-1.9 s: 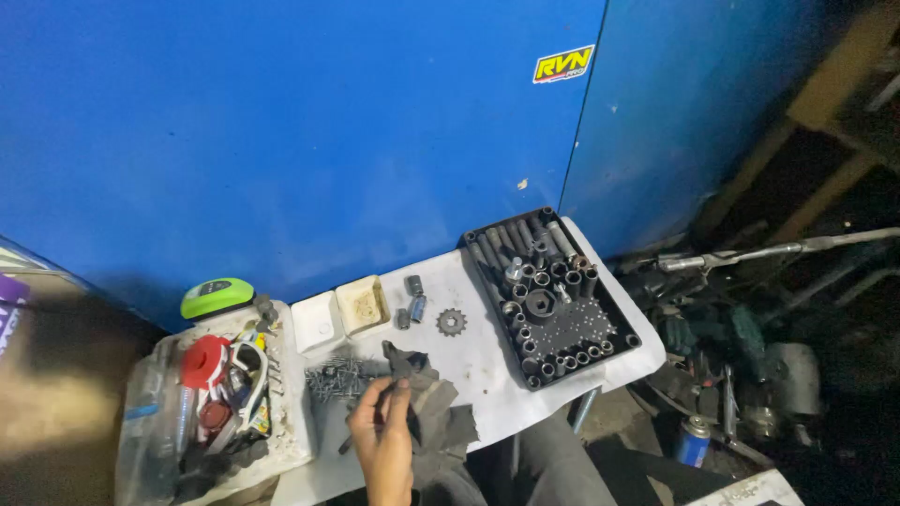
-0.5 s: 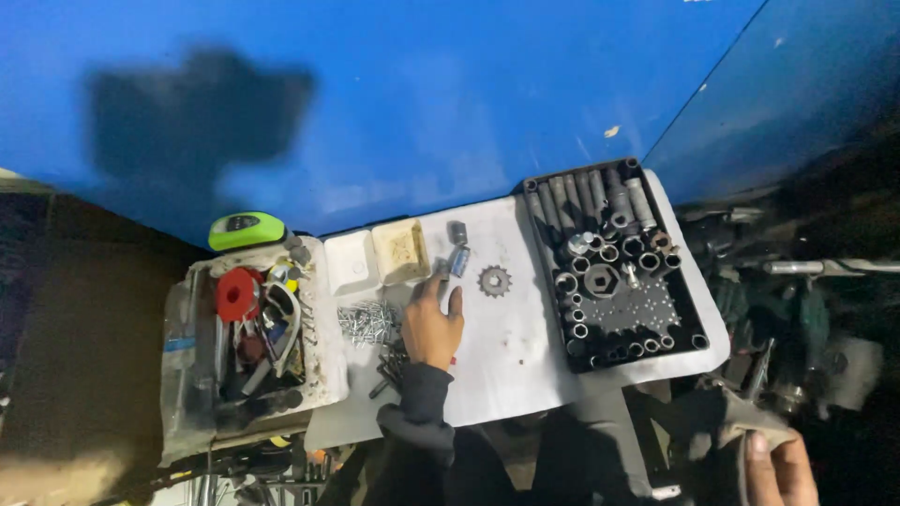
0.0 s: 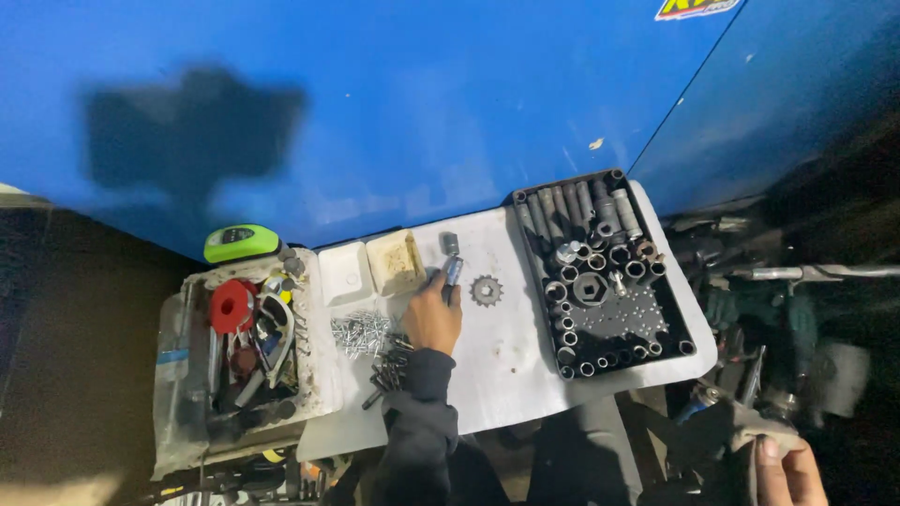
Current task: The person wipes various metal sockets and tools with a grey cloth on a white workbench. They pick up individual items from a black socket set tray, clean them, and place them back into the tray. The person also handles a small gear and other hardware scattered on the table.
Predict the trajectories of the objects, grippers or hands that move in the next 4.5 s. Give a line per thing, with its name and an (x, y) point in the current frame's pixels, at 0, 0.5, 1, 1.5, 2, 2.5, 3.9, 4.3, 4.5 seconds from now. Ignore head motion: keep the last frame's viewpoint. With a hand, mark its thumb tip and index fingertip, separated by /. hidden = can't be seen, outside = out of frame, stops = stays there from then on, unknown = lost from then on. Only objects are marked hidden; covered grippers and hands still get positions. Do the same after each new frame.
grey cloth: (752, 447) (710, 431) (523, 404) (538, 419) (537, 420) (554, 426) (544, 439) (529, 446) (522, 451)
shiny chrome socket: (451, 270) (451, 293) hidden hidden hidden hidden (523, 399) (531, 407) (543, 415)
left hand: (454, 292)/(444, 273) (445, 305)/(439, 290) (502, 420)/(499, 401) (528, 443)/(532, 420) (527, 428)/(523, 410) (534, 431)/(526, 411) (496, 408)/(494, 383) (506, 416)/(505, 392) (543, 437)/(520, 381)
right hand: (768, 450)/(761, 437) (717, 443)/(718, 439) (525, 435)/(530, 417) (559, 407)/(543, 402) (551, 429)/(535, 407) (543, 453)/(539, 423) (545, 438)/(561, 441) (536, 431)/(535, 398) (550, 420)/(540, 396)

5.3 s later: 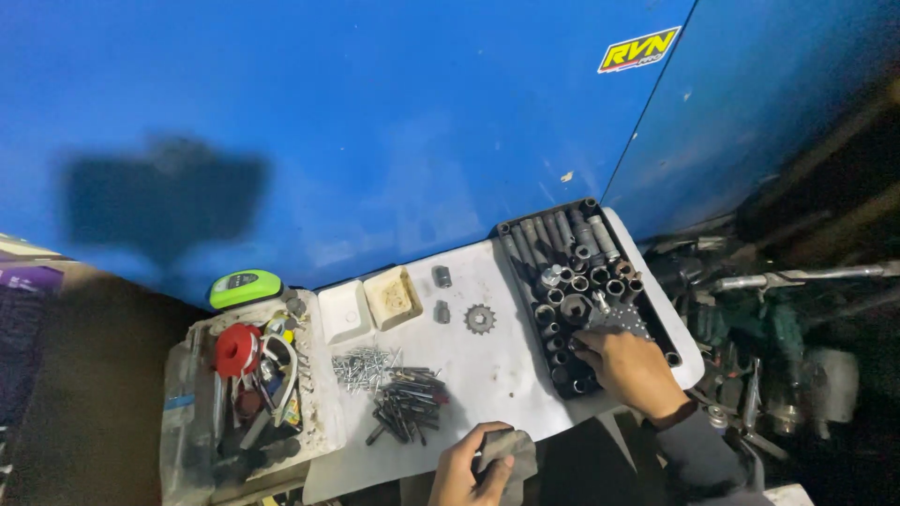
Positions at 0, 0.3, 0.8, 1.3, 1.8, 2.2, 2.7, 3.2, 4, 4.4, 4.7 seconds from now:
grey cloth: (512, 458) (510, 459) (503, 454) (526, 442) (543, 462) (529, 442) (522, 460) (533, 448) (530, 447) (535, 443) (535, 438)
left hand: (504, 462)/(509, 434) (506, 463)/(509, 435) (496, 461)/(506, 431) (495, 374)/(506, 364) (462, 332)/(458, 314) (497, 438)/(522, 419) (520, 492)/(518, 433) (530, 469)/(517, 471) (527, 476)/(528, 463) (527, 470)/(532, 447) (531, 468)/(533, 457)
right hand: (589, 357)/(582, 337) (591, 348)/(577, 332) (588, 348)/(573, 323) (552, 476)/(546, 449) (586, 477)/(568, 468) (545, 473)/(536, 445) (556, 492)/(533, 463) (554, 480)/(548, 442) (555, 487)/(548, 450) (552, 479)/(550, 446) (551, 472)/(553, 449)

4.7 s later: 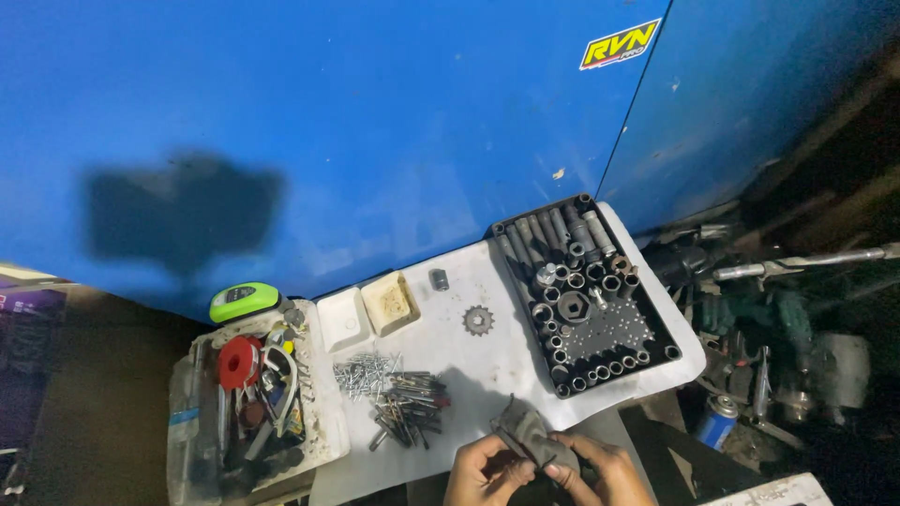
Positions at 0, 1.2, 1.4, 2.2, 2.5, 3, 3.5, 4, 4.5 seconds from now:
grey cloth: (533, 437) (549, 437) (536, 461) (532, 464) (521, 467) (528, 484) stops
short steel socket: hidden (531, 447) (533, 451) (544, 469) (653, 376) (659, 349) hidden hidden hidden
left hand: (529, 468)/(531, 456) (516, 457)/(522, 440) (536, 489)/(533, 431) (545, 483)/(541, 462) (514, 476)/(509, 472) (520, 490)/(515, 481) stops
right hand: (550, 471)/(552, 447) (537, 470)/(539, 438) (540, 474)/(533, 458) (550, 482)/(537, 467) (658, 406)/(660, 377) (675, 366)/(662, 344) (678, 368)/(662, 356) (673, 367)/(664, 361) (667, 375)/(655, 354)

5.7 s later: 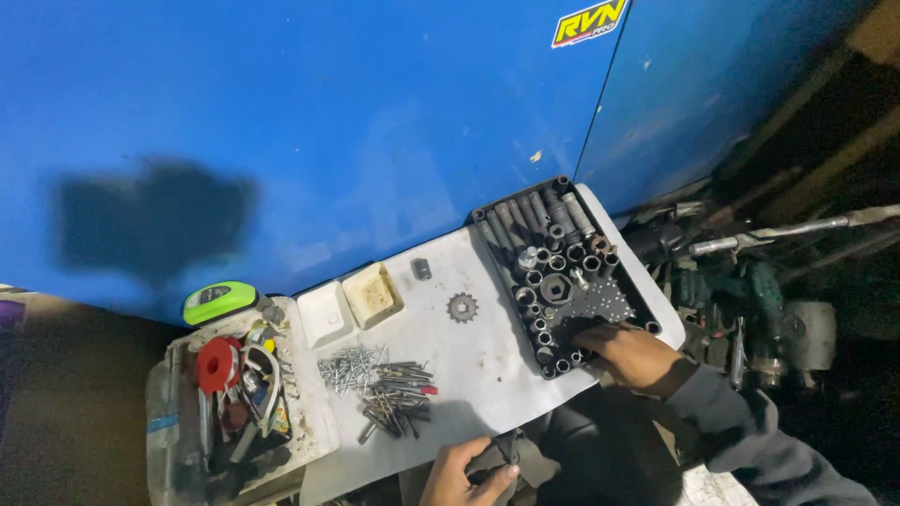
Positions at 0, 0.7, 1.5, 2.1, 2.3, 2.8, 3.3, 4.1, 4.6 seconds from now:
grey cloth: (517, 464) (517, 463) (518, 463) (508, 464) (506, 460) (585, 443) (608, 430) (566, 399) (596, 404)
small metal gear: (461, 306) (461, 306) (461, 306) (461, 306) (461, 306) (461, 306) (470, 300) (555, 400) (576, 411)
left hand: (510, 473)/(507, 460) (510, 471)/(501, 461) (512, 475)/(508, 457) (507, 475)/(494, 456) (502, 474)/(494, 456) (499, 358)/(490, 342) (471, 304)/(460, 299) (544, 414)/(545, 399) (559, 425)/(555, 411)
right hand: (597, 364)/(577, 340) (595, 372)/(580, 342) (620, 364)/(610, 326) (610, 365)/(597, 330) (613, 367)/(605, 318) (577, 476)/(572, 455) (600, 462)/(601, 448) (559, 415)/(563, 398) (616, 397)/(594, 369)

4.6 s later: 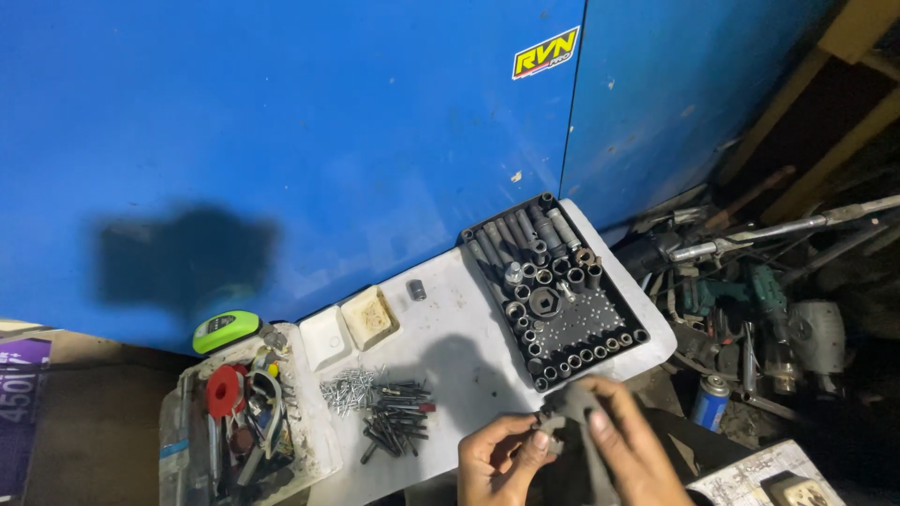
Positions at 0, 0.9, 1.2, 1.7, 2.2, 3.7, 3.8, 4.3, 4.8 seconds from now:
grey cloth: (579, 422) (570, 459) (538, 450) (513, 436) (524, 440) (532, 482) (539, 481) (561, 466) (535, 482)
small metal gear: (550, 427) (532, 438) (512, 439) (482, 441) (487, 447) hidden (522, 431) (540, 413) (573, 317)
left hand: (543, 444)/(541, 432) (533, 442)/(534, 429) (488, 435)/(513, 393) (420, 444)/(488, 406) (424, 445)/(502, 409) (480, 433)/(515, 423) (511, 439)/(520, 420) (547, 469)/(554, 440) (520, 478)/(528, 466)
right hand: (596, 414)/(577, 388) (588, 425)/(573, 414) (533, 451)/(523, 423) (508, 469)/(490, 433) (514, 468)/(501, 434) (518, 459)/(522, 455) (522, 450)/(525, 450) (563, 424)/(552, 405) (588, 334)/(590, 320)

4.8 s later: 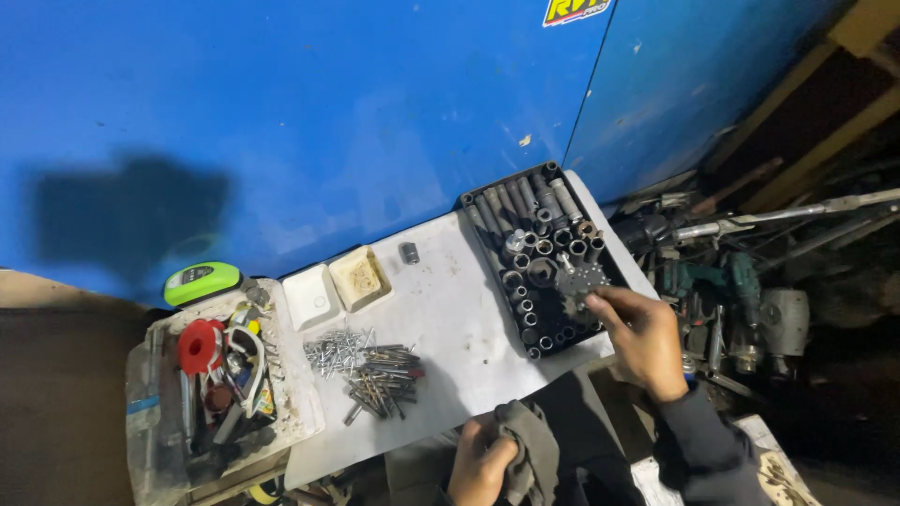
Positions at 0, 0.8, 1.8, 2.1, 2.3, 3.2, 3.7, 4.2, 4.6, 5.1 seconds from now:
grey cloth: (525, 447) (515, 439) (615, 411) (602, 396) (557, 390) (563, 412) (544, 414) (577, 394) (580, 410) (569, 415)
small metal gear: (581, 288) (560, 318) (552, 318) stops
wide dark steel socket: (409, 253) (409, 253) (408, 246) (454, 295) (495, 357) (520, 381) (536, 396) (589, 426) (554, 415) (546, 412)
left hand: (510, 443)/(518, 432) (503, 436)/(514, 440) (425, 264)/(413, 242) (461, 314)/(429, 278) (488, 379)/(463, 323) (536, 453)/(536, 389) (543, 425)/(527, 388) (590, 448)/(574, 446) (568, 431)/(541, 404) (557, 431)/(523, 396)
right hand: (592, 306)/(594, 292) (563, 318)/(567, 298) (637, 428)/(626, 403) (614, 414)/(620, 381) (569, 411)/(566, 363) (553, 419)/(556, 393) (567, 414)/(545, 386) (601, 383)/(572, 398) (615, 381)/(574, 387) (579, 413)/(563, 399)

